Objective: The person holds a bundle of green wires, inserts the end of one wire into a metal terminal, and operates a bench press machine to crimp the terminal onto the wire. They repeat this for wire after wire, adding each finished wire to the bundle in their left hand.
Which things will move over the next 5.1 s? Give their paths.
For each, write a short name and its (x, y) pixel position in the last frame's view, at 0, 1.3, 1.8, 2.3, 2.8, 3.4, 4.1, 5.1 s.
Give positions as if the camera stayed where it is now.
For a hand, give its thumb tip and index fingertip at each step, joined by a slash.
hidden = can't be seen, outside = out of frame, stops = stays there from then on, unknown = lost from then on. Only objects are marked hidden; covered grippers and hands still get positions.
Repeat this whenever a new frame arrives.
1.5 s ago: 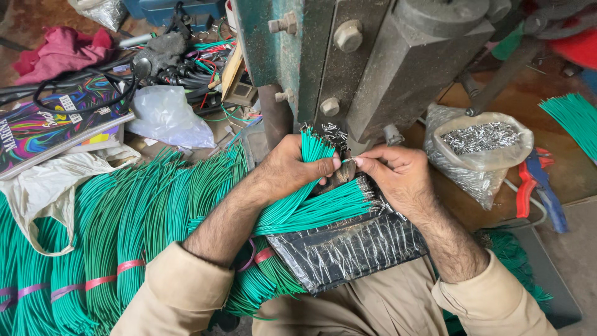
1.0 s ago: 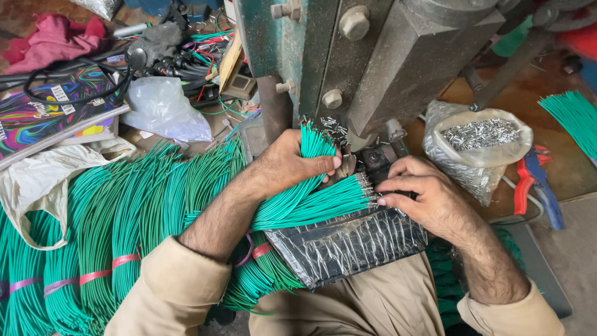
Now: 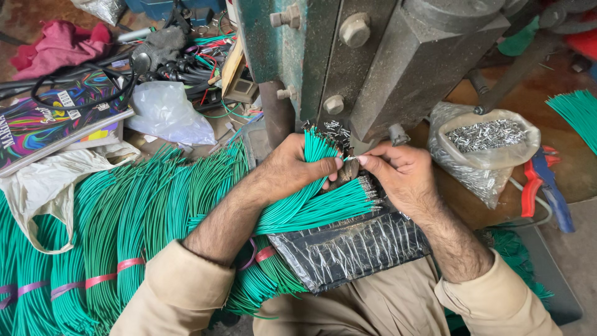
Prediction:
small metal terminal: hidden (394, 170) (356, 158) (352, 158) hidden hidden hidden hidden
small metal terminal: hidden hidden hidden hidden (397, 193) (358, 156) (357, 161) hidden
right hand: (364, 160)/(359, 157) (395, 174)/(397, 170) (363, 160)/(361, 157) (361, 160)/(357, 157) (405, 192)/(400, 187) (366, 158)/(364, 156) (361, 160)/(360, 158) (396, 168)/(390, 161)

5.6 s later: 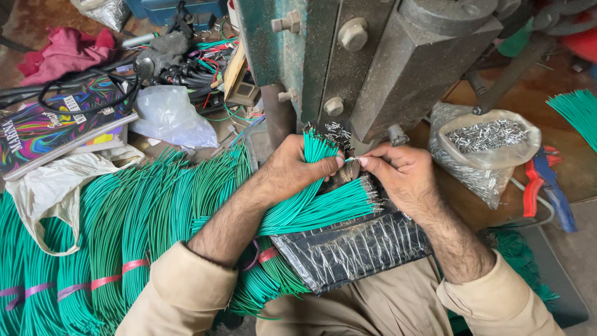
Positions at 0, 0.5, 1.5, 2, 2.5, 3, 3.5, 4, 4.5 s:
small metal terminal: hidden hidden hidden hidden (413, 193) (389, 170) (357, 160) (353, 159) hidden
right hand: (364, 162)/(361, 158) (364, 165)/(360, 158) (372, 160)/(370, 155) (364, 161)/(363, 161) (419, 196)/(410, 189) (400, 174)/(390, 167) (365, 162)/(363, 159) (366, 168)/(361, 161) (401, 189)/(397, 182)

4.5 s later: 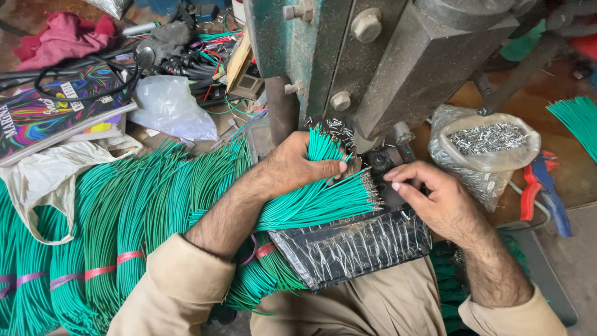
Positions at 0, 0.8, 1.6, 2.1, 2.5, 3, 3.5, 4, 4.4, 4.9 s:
small metal terminal: (391, 183) (358, 157) hidden hidden hidden hidden hidden hidden hidden hidden
small metal terminal: hidden hidden (417, 214) (381, 156) (357, 157) (352, 157) hidden hidden hidden hidden
small metal terminal: hidden hidden hidden hidden hidden hidden (402, 215) (374, 155) (356, 157) (352, 159)
right hand: (399, 189)/(395, 183) (366, 161)/(363, 157) (425, 219)/(419, 208) (391, 159)/(386, 154) (364, 160)/(360, 158) (361, 161)/(359, 158) (410, 221)/(403, 207) (387, 160)/(380, 154) (364, 160)/(360, 158) (365, 169)/(360, 161)

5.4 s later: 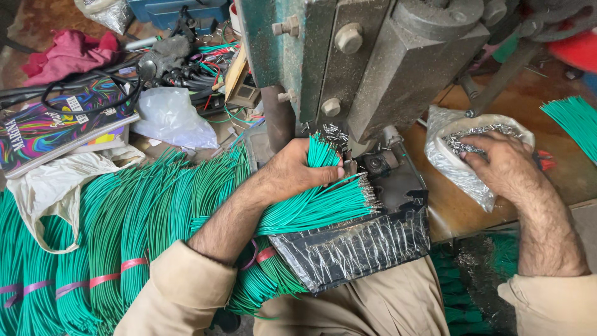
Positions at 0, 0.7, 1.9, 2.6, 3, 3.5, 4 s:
small metal terminal: hidden (395, 199) (354, 162) (356, 172) hidden hidden hidden
small metal terminal: hidden hidden hidden hidden (388, 188) (399, 176) (357, 161)
right hand: (466, 156)/(464, 139) (402, 203)/(397, 197) (362, 165)/(359, 163) (370, 173)/(365, 167) (391, 189)/(391, 181) (403, 179)/(400, 175) (365, 161)/(363, 158)

